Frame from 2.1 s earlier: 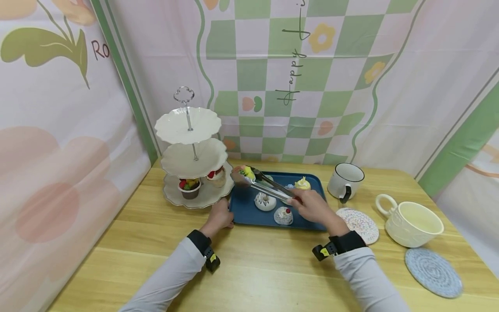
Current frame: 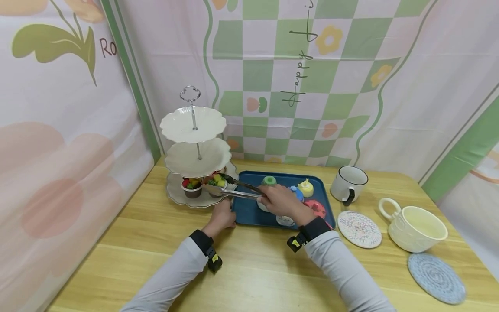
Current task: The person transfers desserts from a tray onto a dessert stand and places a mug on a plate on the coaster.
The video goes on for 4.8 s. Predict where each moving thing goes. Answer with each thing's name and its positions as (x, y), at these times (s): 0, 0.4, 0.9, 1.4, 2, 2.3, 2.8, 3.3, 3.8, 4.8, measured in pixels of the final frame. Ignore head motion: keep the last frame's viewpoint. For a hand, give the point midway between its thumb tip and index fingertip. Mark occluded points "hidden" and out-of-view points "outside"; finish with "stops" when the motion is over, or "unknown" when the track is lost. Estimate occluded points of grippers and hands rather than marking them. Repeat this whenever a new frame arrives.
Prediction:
metal tongs with red handle: (240, 190) (238, 190) (237, 191) (240, 189) (240, 190) (240, 190) (248, 189) (261, 187) (274, 192) (289, 205)
right hand: (265, 197) (264, 199) (262, 201) (263, 199) (265, 201) (266, 201) (273, 201) (287, 200) (304, 206) (319, 217)

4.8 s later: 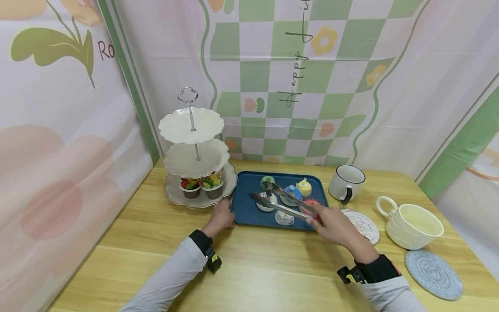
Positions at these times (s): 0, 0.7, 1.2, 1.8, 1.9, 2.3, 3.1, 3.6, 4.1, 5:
metal tongs with red handle: (287, 204) (292, 208) (294, 210) (294, 205) (294, 204) (291, 198) (276, 176) (267, 167) (257, 158) (243, 149)
white chocolate-drizzled donut: (267, 201) (267, 201) (266, 200) (265, 193) (265, 191) (264, 186) (250, 161) (240, 152) (232, 147) (220, 140)
right hand: (317, 215) (322, 218) (323, 220) (323, 217) (323, 216) (322, 212) (307, 190) (298, 182) (288, 172) (273, 164)

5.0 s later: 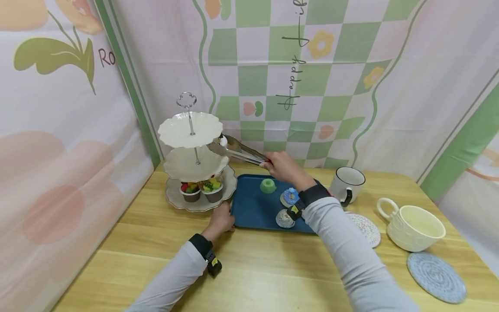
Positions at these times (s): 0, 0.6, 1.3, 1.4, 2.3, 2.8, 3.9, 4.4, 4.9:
metal tongs with red handle: (242, 152) (233, 152) (231, 154) (231, 154) (236, 156) (244, 159) (272, 178) (279, 189) (295, 196)
white chocolate-drizzled donut: (219, 143) (212, 147) (212, 150) stops
right hand: (272, 167) (262, 164) (257, 166) (257, 166) (262, 166) (269, 170) (300, 189) (307, 202) (325, 208)

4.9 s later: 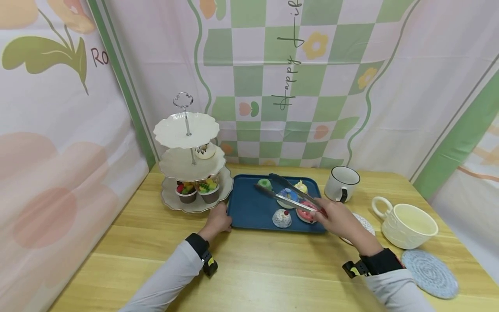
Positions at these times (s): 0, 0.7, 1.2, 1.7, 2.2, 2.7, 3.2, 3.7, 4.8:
metal tongs with red handle: (292, 196) (308, 205) (312, 211) (311, 210) (311, 204) (306, 199) (289, 190) (270, 180) (241, 171)
blue frosted donut: (288, 197) (288, 197) (288, 197) (289, 197) (289, 192) (282, 187) (265, 179) (245, 168) (214, 162)
right hand: (321, 207) (336, 218) (342, 223) (342, 223) (343, 219) (338, 217) (322, 206) (304, 193) (271, 183)

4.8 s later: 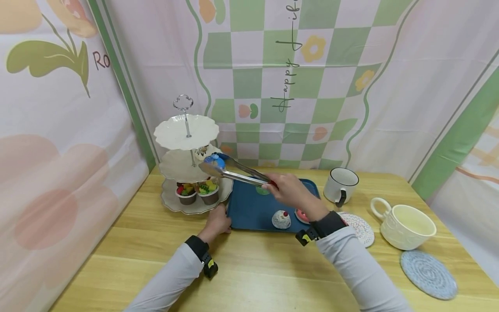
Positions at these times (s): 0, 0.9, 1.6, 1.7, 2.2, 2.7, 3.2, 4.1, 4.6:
metal tongs with red handle: (240, 172) (219, 176) (217, 177) (217, 177) (217, 176) (223, 175) (227, 175) (261, 182) (277, 191)
blue frosted donut: (214, 163) (194, 168) stops
right hand: (270, 184) (248, 186) (249, 189) (249, 189) (247, 187) (253, 187) (259, 186) (291, 194) (307, 204)

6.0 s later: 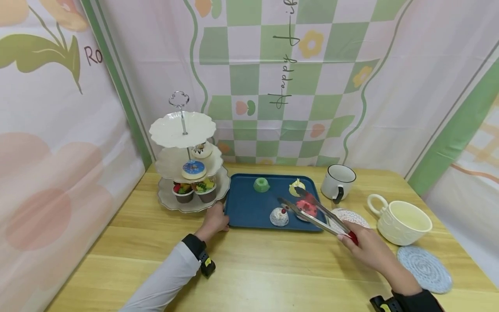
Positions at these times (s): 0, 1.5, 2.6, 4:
metal tongs with red handle: (318, 217) (338, 228) (325, 213) (278, 183)
red frosted donut: (306, 209) (305, 208) (295, 193) (250, 170)
right hand: (349, 231) (368, 243) (357, 226) (308, 195)

